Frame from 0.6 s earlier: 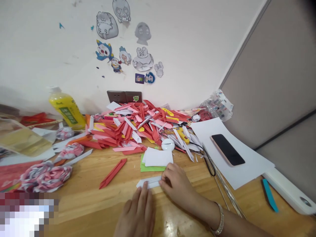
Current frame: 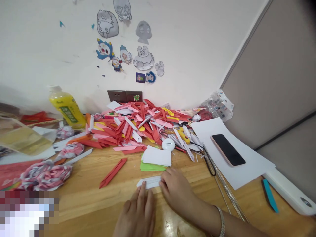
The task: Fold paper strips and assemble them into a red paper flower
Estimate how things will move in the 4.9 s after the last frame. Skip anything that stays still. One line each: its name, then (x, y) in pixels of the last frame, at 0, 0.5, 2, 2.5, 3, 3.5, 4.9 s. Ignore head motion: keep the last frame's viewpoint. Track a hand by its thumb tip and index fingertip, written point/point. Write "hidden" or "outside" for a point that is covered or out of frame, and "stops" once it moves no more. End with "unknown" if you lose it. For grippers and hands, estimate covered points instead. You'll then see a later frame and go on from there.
white folded paper strip: (150, 182) (150, 183) (149, 184) (150, 186) (151, 191) (153, 194) (154, 185)
left hand: (148, 209)/(152, 192) (150, 214)/(158, 193) (152, 212)/(158, 197) (146, 192)/(149, 194) (145, 193)/(147, 191) (147, 195)/(147, 202) (145, 187)/(144, 193)
right hand: (163, 181)/(162, 185) (163, 182)/(163, 185) (157, 189)/(157, 187) (156, 186)/(157, 188) (158, 192)/(158, 190) (156, 196)/(156, 194) (162, 185)/(162, 187)

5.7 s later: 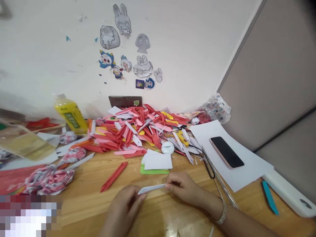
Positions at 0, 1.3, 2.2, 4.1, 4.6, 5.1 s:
white folded paper strip: (153, 188) (155, 187) (155, 201) (174, 144) hidden hidden
left hand: (144, 192)/(140, 204) (141, 195)/(142, 205) (150, 205)/(147, 218) unknown
right hand: (164, 186)/(170, 191) (165, 183)/(171, 189) (160, 199)/(164, 202) (176, 165)/(172, 151) (169, 167)/(165, 168) (164, 176)/(160, 162)

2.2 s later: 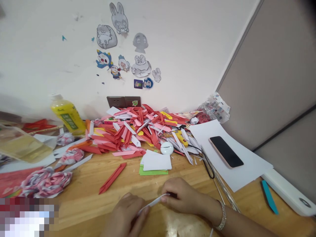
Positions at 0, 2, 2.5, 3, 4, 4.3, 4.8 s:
white folded paper strip: (154, 202) (174, 144) hidden hidden hidden hidden hidden
right hand: (159, 200)/(163, 204) (176, 165)/(171, 151) (168, 168)/(164, 169) (163, 176)/(159, 163) (156, 174)/(154, 158) (159, 169)/(153, 159) (165, 163)/(152, 153)

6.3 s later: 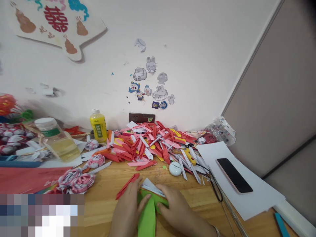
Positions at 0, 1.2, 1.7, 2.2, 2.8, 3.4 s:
stack of white and green paper sheets: (151, 201) (156, 199) (154, 203) (154, 200) (155, 198) (163, 185)
left hand: (146, 193)/(143, 180) (144, 194)/(146, 181) (144, 189)/(143, 179) (144, 190)/(145, 180) (146, 193)/(147, 179) (149, 210)/(154, 185)
right hand: (160, 206)/(153, 187) (162, 206)/(155, 186) (158, 217)/(150, 197) (157, 214)/(149, 192) (159, 205)/(153, 193) (165, 187)/(162, 180)

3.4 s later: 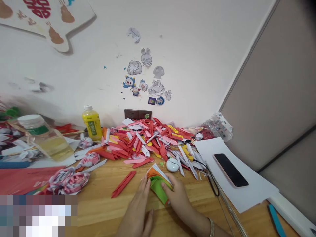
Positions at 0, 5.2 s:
stack of white and green paper sheets: (159, 182) (204, 150)
right hand: (162, 184)/(158, 177) (200, 142)/(196, 143)

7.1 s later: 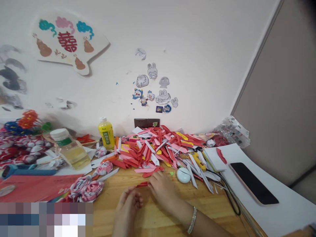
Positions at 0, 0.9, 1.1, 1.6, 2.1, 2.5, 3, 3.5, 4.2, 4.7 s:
red folded paper strips: (142, 185) (137, 187) (141, 195) (148, 194) (149, 190) (151, 192) (152, 202) (143, 192) (143, 190) (145, 192)
white folded paper strip: (155, 159) (155, 159) (155, 159) (155, 159) (155, 159) (155, 159) (155, 159) (159, 154) (147, 183) (150, 191)
left hand: (139, 189)/(136, 189) (141, 189)/(142, 190) (145, 190)/(146, 189) (153, 192)/(153, 194) (148, 194)/(148, 189) (151, 193)/(151, 189) (157, 194)/(155, 208) (146, 187)/(147, 196) (149, 188)/(148, 189) (149, 189)/(150, 191)
right hand: (149, 184)/(149, 185) (142, 194)/(138, 194) (145, 190)/(143, 192) (151, 184)/(150, 185) (153, 185)/(151, 182) (156, 183)/(156, 183) (154, 191)/(148, 184) (158, 162)/(153, 162) (152, 191)/(148, 191) (150, 191)/(146, 188)

